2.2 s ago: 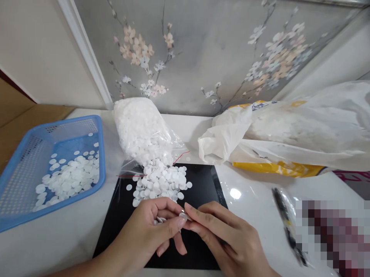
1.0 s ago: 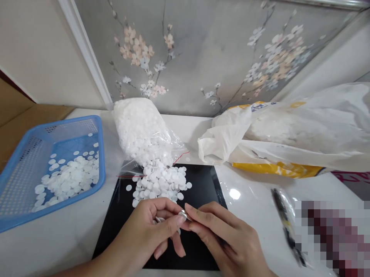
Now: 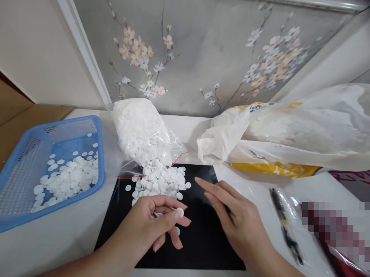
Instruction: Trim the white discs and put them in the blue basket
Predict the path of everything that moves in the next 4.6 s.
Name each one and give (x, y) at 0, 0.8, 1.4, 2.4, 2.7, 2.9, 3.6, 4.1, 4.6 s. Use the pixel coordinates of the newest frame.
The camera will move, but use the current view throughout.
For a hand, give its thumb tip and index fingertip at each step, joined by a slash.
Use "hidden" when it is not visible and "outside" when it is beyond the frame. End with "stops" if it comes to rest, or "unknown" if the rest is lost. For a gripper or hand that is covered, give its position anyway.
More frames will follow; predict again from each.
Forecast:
metal thread snips: (193, 211) (198, 204) (208, 204) (209, 204) (202, 219) (195, 223) (204, 214) (188, 222) (211, 213)
handful of white discs: (158, 215) hidden hidden hidden (154, 203) (150, 214) (156, 211) (154, 217) (164, 218)
white disc: hidden (179, 196) (185, 212) hidden hidden hidden hidden hidden hidden
white disc: (177, 231) (177, 231) (177, 231) (177, 231) (177, 231) (177, 231) (177, 231) (177, 231) (188, 223)
left hand: (183, 204)/(187, 211) (161, 183)/(157, 202) (182, 201)/(181, 216) (176, 197)/(182, 203) (176, 199)/(169, 208) (166, 200)/(168, 208) (182, 208)/(178, 213) (168, 204)/(169, 202) (192, 224)/(194, 218)
right hand: (210, 193)/(195, 179) (189, 195)/(185, 199) (184, 208)/(189, 216) (185, 209)/(191, 218) (182, 219)/(186, 225) (184, 223)/(182, 227) (180, 222)/(187, 228) (184, 235)/(180, 231) (188, 215)/(193, 224)

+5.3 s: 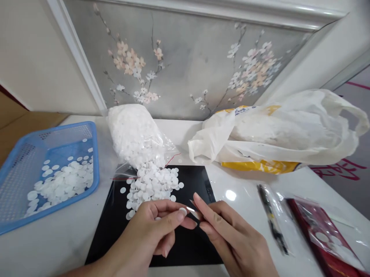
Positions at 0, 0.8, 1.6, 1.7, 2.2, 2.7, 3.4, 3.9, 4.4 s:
metal thread snips: (195, 213) (191, 219) (192, 221) (192, 221) (195, 220) (191, 226) (191, 229) (197, 217) (191, 226)
white disc: (183, 212) (185, 216) (185, 218) (185, 219) (184, 220) (185, 224) stops
left hand: (188, 208)/(190, 215) (191, 210)/(192, 227) (190, 213)/(193, 229) (189, 214)/(192, 226) (186, 215)/(191, 230) (186, 222)/(191, 237) (187, 224)/(191, 238) (188, 222)/(191, 234) (186, 220)/(190, 236)
right hand: (204, 223)/(192, 195) (203, 229)/(189, 205) (208, 231)/(190, 208) (207, 231)/(189, 208) (208, 231)/(192, 207) (206, 236)/(189, 213) (206, 238)/(187, 215) (211, 231)/(192, 208) (206, 239)/(188, 214)

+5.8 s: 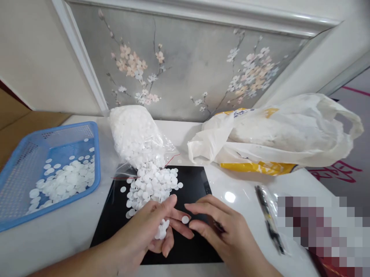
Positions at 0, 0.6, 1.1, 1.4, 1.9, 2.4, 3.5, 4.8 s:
metal thread snips: (216, 226) (213, 218) (211, 212) (195, 220) (174, 210) (176, 212) (215, 201) (191, 214)
white disc: hidden hidden hidden hidden hidden hidden (187, 205) (185, 214)
left hand: (179, 193)/(187, 224) (187, 250)/(179, 266) (64, 159)/(58, 164) unknown
right hand: (191, 217)/(185, 211) (211, 197)/(216, 216) (200, 206)/(194, 211) (183, 209)/(179, 217) (168, 213)/(167, 218) (170, 213)/(164, 213) (208, 199)/(199, 181) (202, 222)/(185, 203)

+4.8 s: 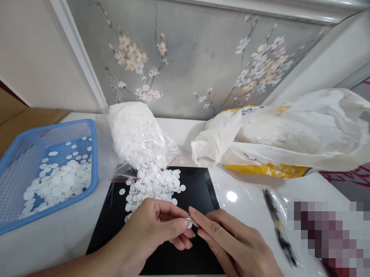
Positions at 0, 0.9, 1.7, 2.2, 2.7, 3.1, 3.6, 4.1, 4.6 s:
metal thread snips: (195, 223) (195, 223) (233, 206) (233, 232) (234, 262) (191, 195) (202, 205) (207, 203) (199, 197)
white disc: (189, 223) (189, 223) (187, 225) (172, 207) (169, 217) hidden hidden hidden hidden
white disc: hidden hidden hidden hidden hidden (177, 191) (178, 213) (172, 204) hidden
left hand: (195, 222)/(196, 228) (194, 224)/(194, 225) (191, 222)/(194, 224) (172, 189)/(184, 199) (176, 199)/(185, 199) (150, 172)/(158, 171) (167, 192)/(176, 199) (177, 207)/(179, 206) (160, 191)/(167, 192)
right hand: (207, 231)/(189, 211) (207, 232)/(190, 212) (233, 198)/(230, 209) unknown

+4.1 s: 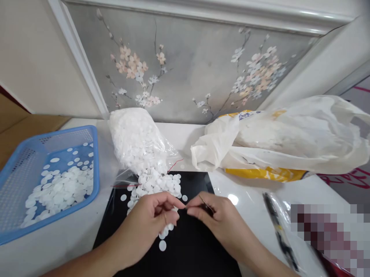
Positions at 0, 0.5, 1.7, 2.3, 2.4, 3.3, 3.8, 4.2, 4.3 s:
metal thread snips: (209, 209) (201, 202) (186, 198) (206, 204) (202, 207) (195, 204) (206, 242) (217, 214) (213, 213)
white disc: hidden hidden hidden (171, 200) (176, 206) hidden hidden hidden hidden
white disc: hidden hidden hidden (180, 197) (180, 197) (180, 197) (183, 207) (181, 212) (180, 212)
left hand: (179, 213)/(182, 212) (163, 196)/(169, 198) (172, 195)/(172, 200) (172, 196)/(169, 205) (177, 200)/(174, 209) (160, 184)/(159, 206) (183, 205)/(186, 212) (184, 207)/(189, 223) (183, 206)/(190, 223)
right hand: (187, 207)/(189, 215) (194, 197)/(190, 202) (186, 196)/(182, 202) (183, 201)/(186, 206) (177, 208)/(185, 211) (186, 198)/(186, 200) (191, 215)/(183, 210) (198, 202)/(207, 221) (194, 205)/(198, 212)

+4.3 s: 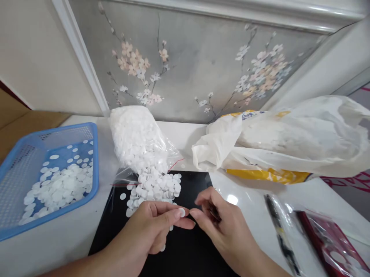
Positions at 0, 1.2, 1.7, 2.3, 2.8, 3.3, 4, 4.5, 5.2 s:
metal thread snips: (214, 214) (186, 213) (186, 214) (185, 217) (185, 217) (185, 218) (184, 221) (184, 221) (199, 203)
white disc: (181, 212) (180, 210) (180, 211) (179, 214) (179, 215) (180, 217) (179, 221) (179, 221) (181, 217)
left hand: (184, 206)/(190, 223) (180, 206)/(184, 218) (181, 207)/(183, 217) (183, 209)/(179, 219) (184, 210)/(179, 218) (181, 214)/(178, 220) (181, 215)/(180, 222) (182, 215)/(181, 225) (184, 211)/(180, 222)
right hand: (195, 205)/(199, 212) (194, 220)/(179, 193) (196, 221)/(178, 199) (196, 222)/(177, 202) (196, 223)/(178, 202) (196, 223)/(178, 205) (196, 224)/(175, 207) (198, 224)/(176, 208) (201, 208)/(186, 188)

